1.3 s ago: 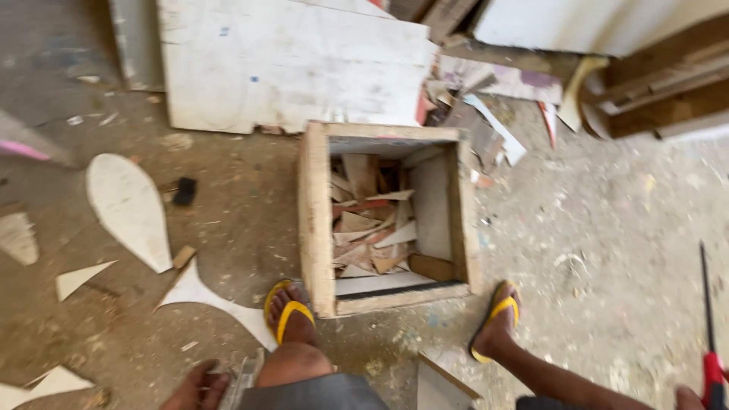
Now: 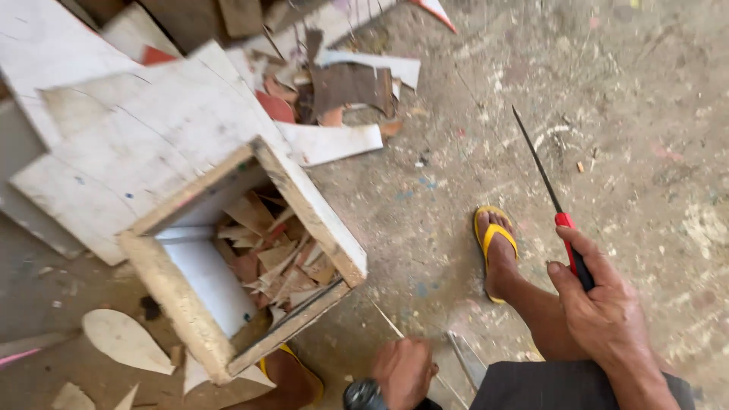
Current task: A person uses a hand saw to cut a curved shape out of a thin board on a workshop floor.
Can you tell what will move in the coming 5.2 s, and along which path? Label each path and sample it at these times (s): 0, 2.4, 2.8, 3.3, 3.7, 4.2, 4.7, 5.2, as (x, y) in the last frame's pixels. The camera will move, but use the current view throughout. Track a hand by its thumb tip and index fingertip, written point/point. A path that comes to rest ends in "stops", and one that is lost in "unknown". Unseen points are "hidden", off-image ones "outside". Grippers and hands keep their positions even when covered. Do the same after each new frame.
hand saw with red and black handle: (558, 211) (581, 197) (594, 223) (460, 308) (451, 342) (419, 307) (393, 268) (355, 255)
thin white board with curved edge and drawn oval: (412, 347) (410, 327) (309, 262) (296, 276) (303, 280) (308, 281) (330, 275) (332, 285)
left hand: (435, 370)/(421, 366) (386, 362)/(379, 357) (322, 337)/(309, 318) (321, 332)/(344, 326) (350, 336)/(376, 347) (298, 250)/(280, 237) (293, 199)/(277, 193) (307, 222)/(287, 196)
right hand: (557, 270)/(562, 232) (567, 255)/(588, 214) (573, 293)/(604, 246) (461, 386)/(488, 334) outside/(477, 363) (432, 374)/(445, 326) (409, 333)/(417, 291) (375, 310)/(384, 268)

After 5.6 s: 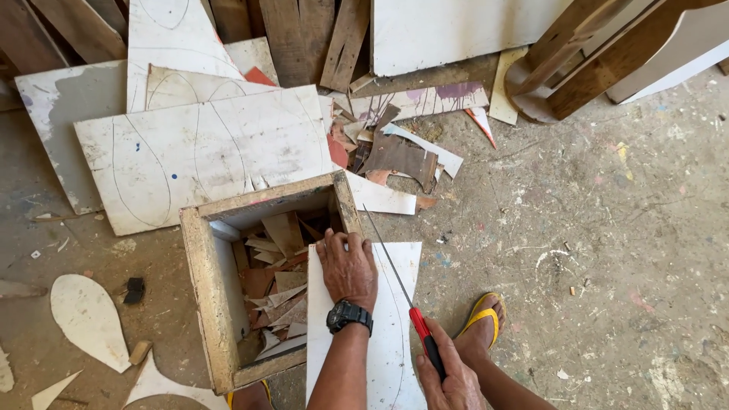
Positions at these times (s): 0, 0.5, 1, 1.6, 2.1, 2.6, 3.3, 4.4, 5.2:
hand saw with red and black handle: (410, 303) (407, 311) (394, 281) (392, 282) (391, 283) (391, 284) (380, 241) (392, 296) (401, 292)
left hand: (366, 242)/(359, 243) (368, 240)/(362, 241) (367, 240)/(364, 242) (362, 235)/(352, 237) (355, 231)/(346, 219) (356, 231)/(346, 215) (354, 233)/(349, 219) (355, 231)/(346, 217) (357, 232)/(347, 214)
right hand: (422, 354)/(429, 319) (421, 365)/(425, 323) (406, 324)/(404, 285) (403, 325)/(402, 286) (403, 328)/(405, 288) (402, 327)/(405, 290) (392, 280)/(391, 246) (406, 341)/(404, 301) (414, 334)/(419, 300)

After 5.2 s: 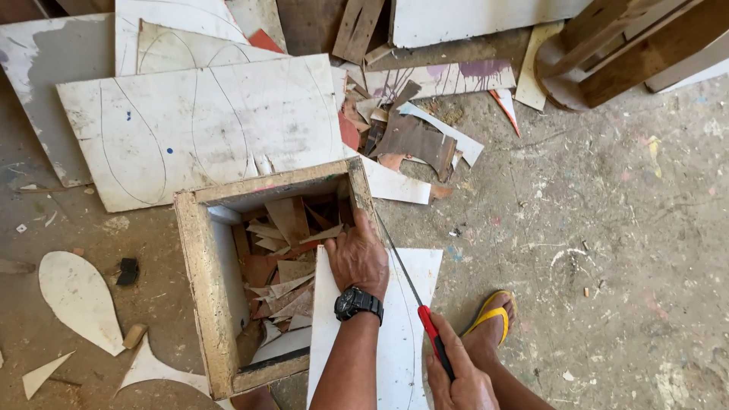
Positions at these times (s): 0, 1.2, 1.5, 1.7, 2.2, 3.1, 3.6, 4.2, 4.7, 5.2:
hand saw with red and black handle: (419, 302) (400, 274) (399, 274) (398, 271) (394, 263) (423, 325) (398, 277) (437, 361) (400, 277) (428, 336)
right hand: (433, 352)/(438, 312) (408, 317)/(409, 274) (408, 317)/(410, 276) (405, 308)/(407, 270) (401, 294)/(399, 260) (439, 381)/(439, 339) (404, 316)/(405, 273) (447, 401)/(443, 354) (409, 320)/(409, 278) (439, 375)/(433, 332)

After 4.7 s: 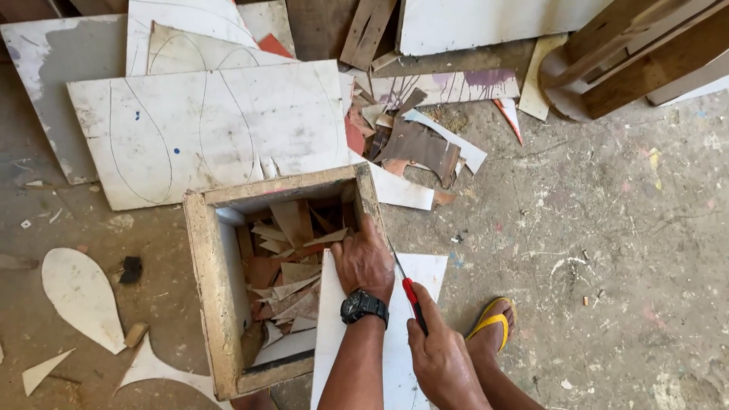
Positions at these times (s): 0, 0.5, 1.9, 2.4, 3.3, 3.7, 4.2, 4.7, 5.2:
hand saw with red and black handle: (406, 280) (432, 340) (439, 355) (402, 279) (405, 288) (407, 287) (435, 342) (410, 295) (413, 303)
left hand: (375, 235)/(368, 216) (376, 237)/(366, 214) (376, 235)/(365, 213) (375, 235)/(368, 216) (382, 310)/(386, 274) (386, 305)/(387, 273) (375, 311)/(389, 273) (386, 307)/(389, 272) (380, 311)/(388, 273)
right hand: (414, 323)/(415, 282) (443, 379)/(437, 336) (438, 369)/(435, 322) (412, 318)/(412, 278) (411, 327)/(414, 282) (415, 324)/(415, 284) (447, 397)/(444, 344) (418, 335)/(420, 292) (421, 344)/(421, 301)

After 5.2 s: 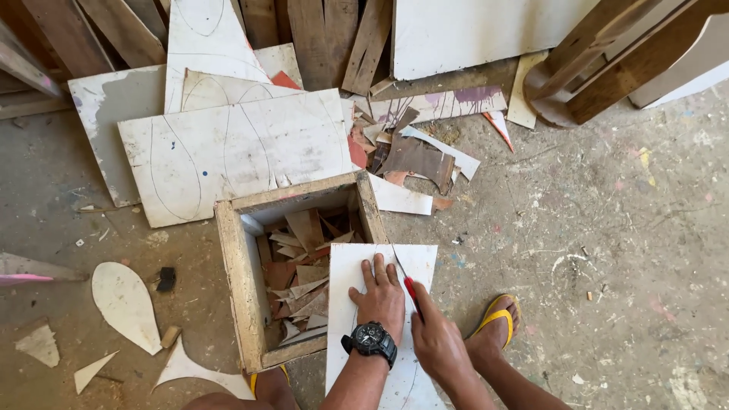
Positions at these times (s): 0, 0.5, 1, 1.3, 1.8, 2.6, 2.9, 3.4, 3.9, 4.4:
hand saw with red and black handle: (408, 281) (420, 307) (407, 277) (411, 287) (409, 278) (409, 280) (438, 334) (408, 281) (430, 326) (417, 298)
right hand: (415, 315)/(415, 281) (432, 347)/(431, 306) (413, 305)/(414, 272) (418, 325)/(420, 289) (418, 314)/(415, 280) (416, 311)/(417, 277) (452, 383)/(450, 342) (413, 303)/(412, 270) (440, 367)/(439, 327) (423, 332)/(424, 295)

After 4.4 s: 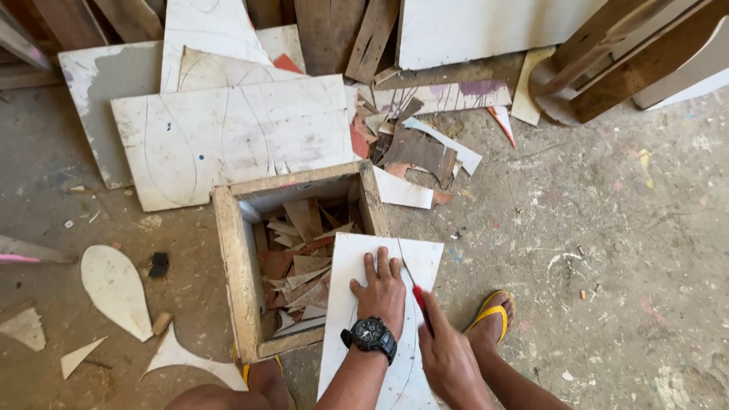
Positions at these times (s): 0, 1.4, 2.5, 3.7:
right hand: (422, 326)/(424, 289) (418, 313)/(417, 277) stops

